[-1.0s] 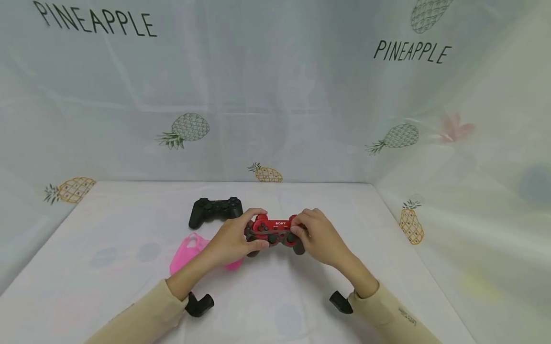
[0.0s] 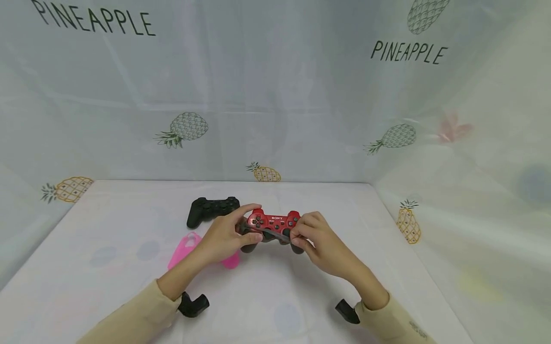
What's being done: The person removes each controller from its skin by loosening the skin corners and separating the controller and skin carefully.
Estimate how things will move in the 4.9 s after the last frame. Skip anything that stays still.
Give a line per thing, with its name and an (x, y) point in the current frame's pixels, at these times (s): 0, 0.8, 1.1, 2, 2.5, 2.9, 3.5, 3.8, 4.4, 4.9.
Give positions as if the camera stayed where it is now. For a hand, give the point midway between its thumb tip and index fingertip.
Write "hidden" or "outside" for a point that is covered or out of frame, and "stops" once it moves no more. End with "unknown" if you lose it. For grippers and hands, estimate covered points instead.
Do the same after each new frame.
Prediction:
right hand: (295, 246) (293, 237) (290, 235) (278, 234) (279, 236) (278, 239) (277, 239) (282, 235) (281, 233) (300, 224)

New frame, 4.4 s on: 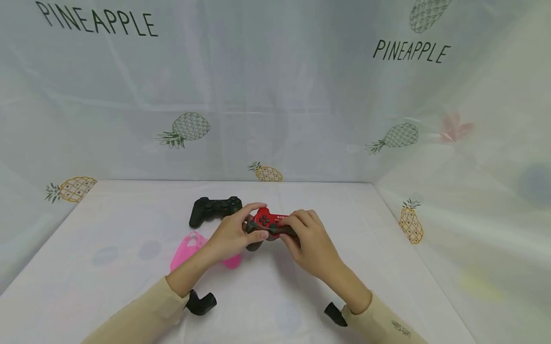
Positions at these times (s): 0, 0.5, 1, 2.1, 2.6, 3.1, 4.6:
red game controller: (272, 222) (278, 218) (282, 212) (289, 210) (292, 214) (291, 212) (291, 226)
gray silicone controller skin: (271, 231) (278, 227) (283, 222) (289, 218) (292, 222) (291, 221) (291, 234)
left hand: (268, 222) (263, 216) (266, 210) (268, 222) (270, 229) (269, 231) (268, 246)
right hand: (283, 233) (303, 224) (305, 222) (313, 225) (320, 235) (319, 236) (315, 245)

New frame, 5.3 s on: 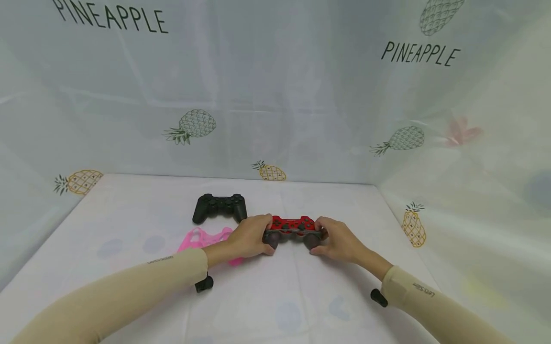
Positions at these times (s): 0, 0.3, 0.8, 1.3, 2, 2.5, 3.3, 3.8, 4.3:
red game controller: (293, 226) (293, 227) (293, 226) (293, 222) (293, 218) (293, 219) (290, 215) stops
gray silicone controller skin: (293, 235) (293, 235) (294, 237) (294, 231) (294, 225) (294, 226) (290, 223) stops
left hand: (272, 247) (272, 247) (272, 246) (273, 236) (274, 230) (274, 231) (270, 227) (274, 224) (275, 222)
right hand: (315, 246) (316, 247) (317, 249) (316, 240) (318, 234) (317, 236) (313, 235) (314, 230) (313, 229)

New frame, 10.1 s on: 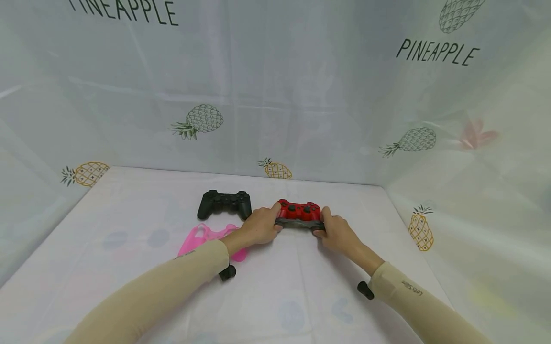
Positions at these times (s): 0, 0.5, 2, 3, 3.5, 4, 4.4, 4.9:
gray silicone controller skin: (300, 224) (300, 224) (300, 225) (298, 229) (296, 235) (294, 240) stops
left hand: (281, 226) (281, 226) (281, 226) (279, 227) (278, 232) (274, 243) (277, 247) (282, 247)
right hand: (321, 229) (322, 230) (322, 231) (319, 236) (316, 240) (317, 245) (319, 253) (306, 241)

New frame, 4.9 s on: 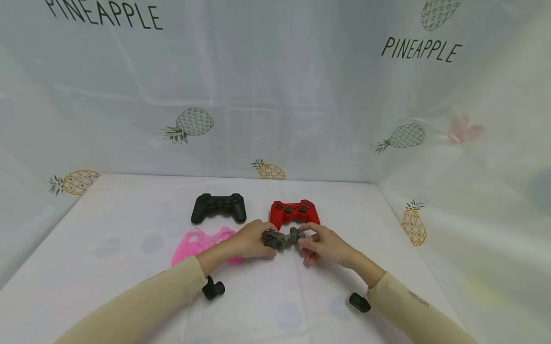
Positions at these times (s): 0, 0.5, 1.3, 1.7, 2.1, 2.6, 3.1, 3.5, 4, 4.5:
gray silicone controller skin: (286, 240) (284, 246) (287, 251) (287, 247) (288, 242) (291, 237) (292, 237) (296, 238) (302, 248) (307, 244)
left hand: (277, 248) (272, 243) (278, 250) (275, 239) (267, 238) (270, 232) (271, 236) (273, 240) (283, 251) (291, 252)
right hand: (300, 241) (302, 250) (305, 255) (308, 247) (317, 250) (320, 242) (322, 242) (326, 246) (331, 244) (335, 248)

